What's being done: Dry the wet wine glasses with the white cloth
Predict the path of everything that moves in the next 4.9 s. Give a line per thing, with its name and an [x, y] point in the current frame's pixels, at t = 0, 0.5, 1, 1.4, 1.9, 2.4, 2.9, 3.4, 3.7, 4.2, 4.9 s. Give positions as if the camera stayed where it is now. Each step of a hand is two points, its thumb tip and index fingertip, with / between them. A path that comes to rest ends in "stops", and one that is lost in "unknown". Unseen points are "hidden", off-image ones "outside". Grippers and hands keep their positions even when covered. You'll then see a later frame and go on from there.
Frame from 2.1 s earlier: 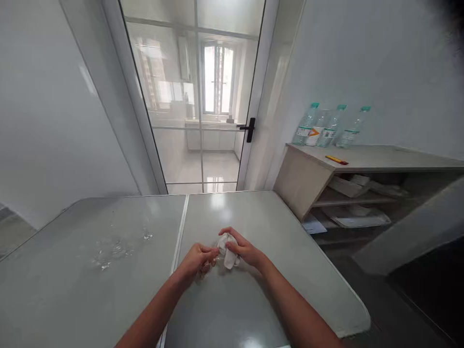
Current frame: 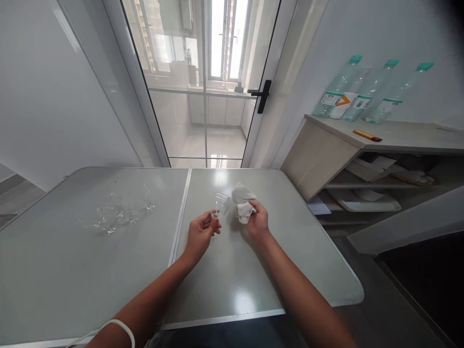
white cloth: [243, 203] [227, 214] [229, 214] [215, 218] [220, 244] [220, 237] [224, 222] [234, 220] [225, 236] [244, 235] [260, 218]
clear wine glass: [220, 207] [230, 223] [229, 225] [231, 217] [220, 220] [214, 222] [218, 228] [219, 223] [212, 213] [216, 213] [266, 195]
left hand: [219, 217]/[220, 214] [227, 228]/[222, 236] [229, 231]/[223, 237] [222, 229]/[223, 236] [223, 222]/[219, 208] [219, 224]/[213, 208] [225, 236]/[216, 214] [224, 229]/[216, 210] [217, 215]/[206, 199] [223, 216]/[212, 199] [127, 228]/[108, 228]
right hand: [250, 200]/[246, 200] [237, 222]/[229, 210] [232, 215]/[229, 214] [217, 223]/[220, 217] [213, 233]/[212, 228] [219, 230]/[223, 229] [237, 204]/[223, 215] [226, 212]/[230, 210] [230, 235]/[215, 226] [227, 240]/[214, 228] [264, 214]/[260, 210]

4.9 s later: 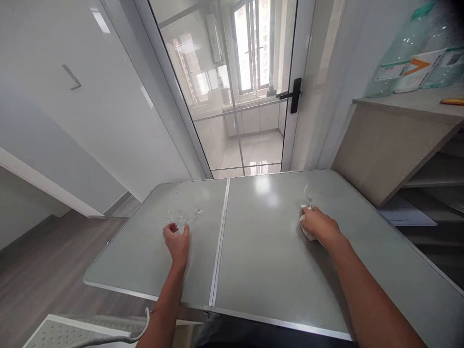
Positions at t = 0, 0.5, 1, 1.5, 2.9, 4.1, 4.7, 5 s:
white cloth: [305, 224] [257, 230] [260, 233] [267, 211] [256, 231] [264, 216] [256, 219] [260, 233]
clear wine glass: [181, 218] [184, 215] [188, 218] [248, 227] [249, 239] [255, 229] [253, 238] [256, 244]
left hand: [186, 226]/[175, 224] [191, 217]/[181, 217] [194, 216]/[189, 213] [248, 232]/[243, 219] [248, 228]/[246, 246] [254, 233]/[255, 237] [257, 248]/[253, 234] [260, 255]/[243, 239]
right hand: [309, 219]/[304, 215] [267, 226]/[259, 225] [265, 226]/[265, 225] [264, 211]/[267, 224] [262, 228]/[249, 222] [273, 207]/[265, 208] [266, 223]/[260, 216] [264, 240]/[253, 230]

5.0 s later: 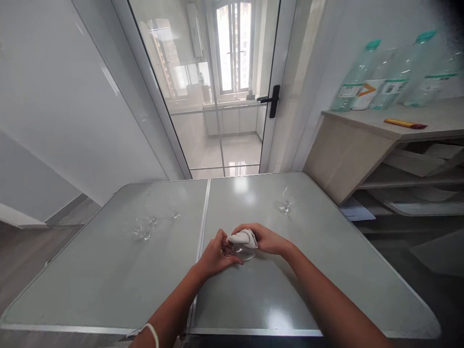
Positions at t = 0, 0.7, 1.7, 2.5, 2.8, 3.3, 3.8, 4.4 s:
white cloth: [244, 239] [250, 240] [244, 230] [241, 223] [244, 220] [246, 225] [235, 220] [236, 232]
clear wine glass: [239, 250] [242, 237] [248, 242] [237, 228] [234, 228] [238, 235] [233, 229] [227, 237]
left hand: [243, 261]/[226, 246] [241, 245]/[235, 240] [238, 247]/[237, 243] [231, 238]/[231, 242] [229, 235]/[228, 238] [237, 240]/[235, 250] [232, 233]/[237, 245] [230, 237]/[222, 244]
right hand: [248, 247]/[237, 237] [244, 231]/[245, 239] [245, 225]/[244, 233] [244, 214]/[239, 219] [241, 223]/[237, 212] [243, 229]/[238, 219] [246, 216]/[234, 216] [232, 236]/[232, 230]

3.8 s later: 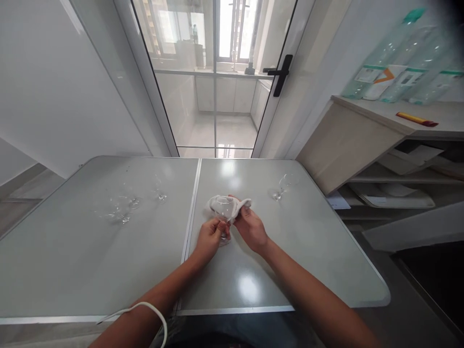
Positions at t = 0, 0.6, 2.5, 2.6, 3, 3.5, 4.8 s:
white cloth: [229, 207] [230, 219] [234, 226] [234, 233] [225, 219] [234, 210] [239, 206]
clear wine glass: [225, 216] [219, 223] [217, 233] [220, 235] [209, 215] [204, 209] [208, 210]
left hand: [225, 220]/[228, 232] [221, 224]/[212, 231] [225, 245]/[221, 213] [221, 244]/[220, 213] [215, 224]/[207, 203] [209, 216]/[194, 198] [212, 221]/[199, 200]
right hand: [242, 203]/[228, 202] [225, 224]/[224, 217] [235, 221]/[228, 216] [234, 223]/[228, 220] [226, 227]/[221, 221] [240, 203]/[232, 203] [239, 205]/[234, 205]

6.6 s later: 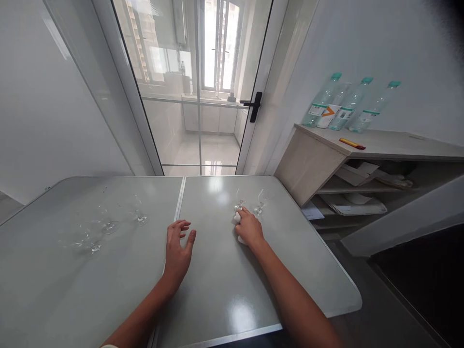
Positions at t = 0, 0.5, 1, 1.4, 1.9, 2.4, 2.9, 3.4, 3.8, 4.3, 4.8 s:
white cloth: [238, 224] [217, 237] [214, 244] [211, 232] [216, 227] [214, 236] [215, 233] [214, 238] [216, 236] [219, 235] [216, 240]
clear wine glass: [140, 211] [140, 211] [129, 213] [157, 211] [204, 232] [205, 240] [205, 236] [202, 243] [202, 243] [208, 239] [198, 261]
left hand: [192, 231]/[191, 226] [149, 229]/[152, 224] [144, 212]/[130, 202] [171, 213]/[155, 200] [205, 239]/[203, 218] [209, 248]/[211, 228] [208, 242]/[210, 226] [213, 245]/[213, 236] [211, 244]/[213, 240] [213, 246]/[213, 229] [206, 240]/[211, 255]
right hand: [242, 226]/[236, 214] [227, 241]/[215, 236] [213, 240]/[209, 233] [218, 225]/[220, 227] [217, 236]/[216, 233] [217, 236]/[213, 210] [218, 224]/[209, 214] [217, 228]/[208, 223] [215, 235]/[207, 219] [219, 226]/[211, 215] [215, 247]/[202, 248]

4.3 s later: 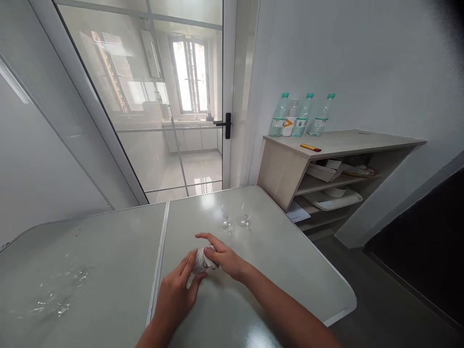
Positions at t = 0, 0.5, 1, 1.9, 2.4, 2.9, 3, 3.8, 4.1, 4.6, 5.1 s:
white cloth: [204, 260] [202, 266] [201, 265] [204, 243] [191, 241] [207, 270] [207, 262] [201, 236] [202, 261] [187, 264] [200, 257]
clear wine glass: [198, 265] [189, 293] [195, 273] [206, 268] [191, 263] [205, 274] [205, 271] [199, 261] [204, 264] [190, 252] [200, 239]
left hand: [201, 273]/[199, 253] [192, 268]/[201, 284] [201, 273]/[204, 266] [200, 278]/[205, 256] [190, 262]/[187, 266] [197, 279]/[195, 282] [199, 279]/[193, 282] [197, 275]/[192, 276] [201, 276]/[195, 279] [190, 276]/[189, 272] [184, 268]/[182, 266]
right hand: [202, 250]/[195, 239] [200, 274]/[188, 278] [200, 255]/[192, 253] [215, 233]/[211, 234] [197, 270]/[183, 261] [201, 260]/[202, 269] [203, 249]/[206, 262] [197, 271]/[182, 267] [208, 241]/[196, 249] [194, 265]/[187, 258] [196, 255]/[199, 258]

